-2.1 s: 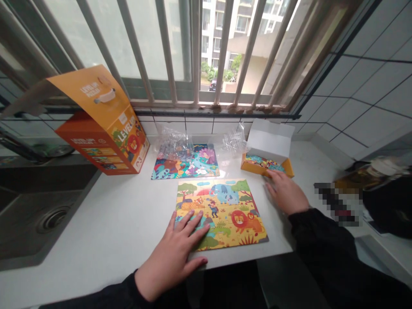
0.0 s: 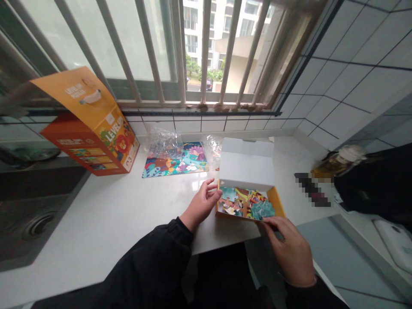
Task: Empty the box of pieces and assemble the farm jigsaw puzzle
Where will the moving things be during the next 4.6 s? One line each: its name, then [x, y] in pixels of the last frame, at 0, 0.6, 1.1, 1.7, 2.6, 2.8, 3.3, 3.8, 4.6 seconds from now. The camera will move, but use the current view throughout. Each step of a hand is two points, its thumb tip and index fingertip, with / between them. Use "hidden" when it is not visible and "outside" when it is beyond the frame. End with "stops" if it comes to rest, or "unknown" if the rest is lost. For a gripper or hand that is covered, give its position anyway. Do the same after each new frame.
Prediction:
yellow safari animal puzzle: [234, 156] [243, 157] stops
small orange puzzle box with flip lid: [248, 197] [202, 183] [185, 166] [185, 164] [178, 157] stops
bunch of loose jigsaw pieces: [245, 203] [203, 189] [187, 172] [192, 168] [185, 166] [184, 166] [189, 167] [187, 168] [197, 163]
left hand: [221, 191]/[215, 180] [179, 176]/[182, 176] [164, 164]/[163, 175] [165, 160]/[166, 167] [190, 174]/[182, 161] [187, 172]/[182, 161] [181, 171]/[180, 161] [186, 172]/[181, 161] [190, 175]/[187, 171]
right hand: [265, 225]/[264, 222] [229, 204]/[225, 198] [194, 174]/[208, 170] [209, 164]/[211, 160] [190, 174]/[191, 164] [189, 176]/[190, 166] [200, 164]/[201, 161] [194, 169]/[197, 165] [202, 162]/[203, 162]

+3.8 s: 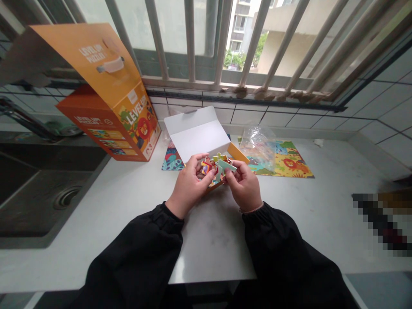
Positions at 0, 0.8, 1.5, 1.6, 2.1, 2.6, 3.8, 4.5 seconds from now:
bunch of loose jigsaw pieces: [218, 168] [233, 165] [235, 166] [235, 166] [224, 190] [221, 190] [221, 189] [221, 180]
red and orange jigsaw piece: [203, 168] [209, 175] [208, 172] [205, 170] [203, 217] stops
left hand: [216, 172]/[209, 157] [223, 180]/[217, 172] [211, 179]/[213, 173] [208, 174]/[208, 170] [218, 201]/[212, 190] [219, 188]/[213, 185] [214, 179]/[213, 180] [211, 168]/[210, 169]
right hand: [226, 170]/[227, 164] [237, 163]/[236, 162] [236, 163]/[237, 164] [236, 163]/[237, 165] [223, 189]/[223, 185] [221, 189]/[221, 182] [227, 179]/[227, 180] [228, 177]/[229, 171]

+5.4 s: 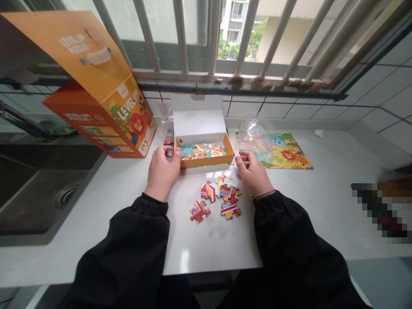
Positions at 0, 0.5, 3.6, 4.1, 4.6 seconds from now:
small orange puzzle box with flip lid: [203, 148] [208, 149] [227, 157] stops
left hand: [178, 151]/[173, 151] [187, 161]/[183, 156] [202, 171]/[203, 162] unknown
right hand: [236, 157]/[238, 154] [238, 154]/[237, 159] [255, 155]/[251, 149] unknown

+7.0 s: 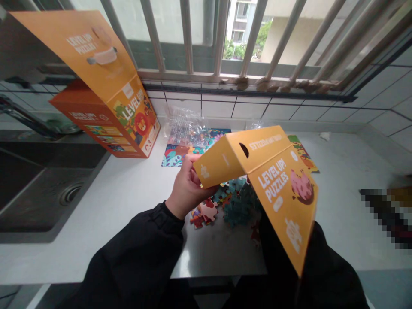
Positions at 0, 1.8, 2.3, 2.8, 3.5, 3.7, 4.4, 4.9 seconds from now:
small orange puzzle box with flip lid: [248, 159] [238, 150] [229, 150] [232, 153] [255, 143] [308, 134] [335, 151] [335, 153]
left hand: [224, 186]/[204, 165] [214, 169]/[198, 153] [205, 162]/[204, 155] [190, 151]/[176, 137] [178, 144]/[185, 149] [185, 148]/[188, 153] [193, 152]/[193, 158] [221, 185]/[219, 172]

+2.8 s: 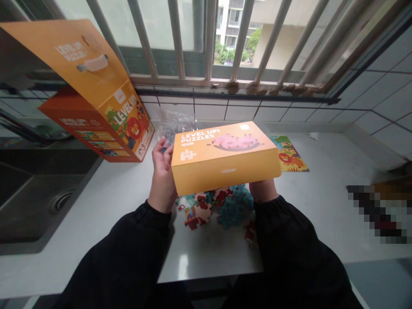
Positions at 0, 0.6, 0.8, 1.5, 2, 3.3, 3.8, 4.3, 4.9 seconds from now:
small orange puzzle box with flip lid: [224, 154] [247, 144] [296, 135] [322, 150] [322, 152] [326, 157] stops
bunch of loose jigsaw pieces: [218, 206] [218, 206] [218, 206] [218, 206] [218, 206] [206, 207] [216, 204] [229, 202] [229, 202]
pale blue and green jigsaw piece: hidden hidden hidden hidden hidden hidden [163, 200] [153, 198] [162, 208]
left hand: [181, 154]/[167, 141] [169, 148]/[177, 153] [176, 151]/[180, 156] [185, 155]/[186, 161] [213, 187]/[212, 174] [171, 202]/[180, 198] [166, 204]/[165, 197] [156, 199]/[156, 195] [162, 213]/[170, 204]
right hand: [253, 156]/[250, 152] [285, 148]/[283, 151] [322, 156]/[313, 157] [331, 168]/[344, 169] [312, 157]/[327, 149] [231, 191]/[229, 185] [275, 185]/[270, 185] [258, 245]/[254, 236] [259, 257]/[253, 242]

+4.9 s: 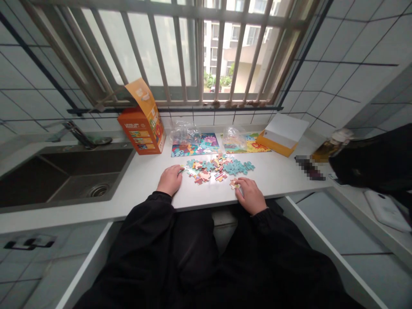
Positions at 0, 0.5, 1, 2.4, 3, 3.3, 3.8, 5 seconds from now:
pale blue and green jigsaw piece: [181, 170] [184, 182] [191, 181] [202, 187] [195, 191] [198, 190] [184, 182] [187, 180]
left hand: [181, 174]/[185, 170] [175, 179]/[177, 171] [187, 191]/[193, 187] [185, 188]/[191, 181] [188, 187]/[196, 178] [192, 202]/[198, 195] [181, 190]/[185, 188] [183, 184]/[186, 179]
right hand: [238, 189]/[235, 184] [238, 188]/[235, 183] [225, 186]/[223, 179] [208, 192]/[207, 193] [206, 203]/[199, 196] [202, 191]/[196, 181] [204, 188]/[201, 185] [200, 190]/[201, 184]

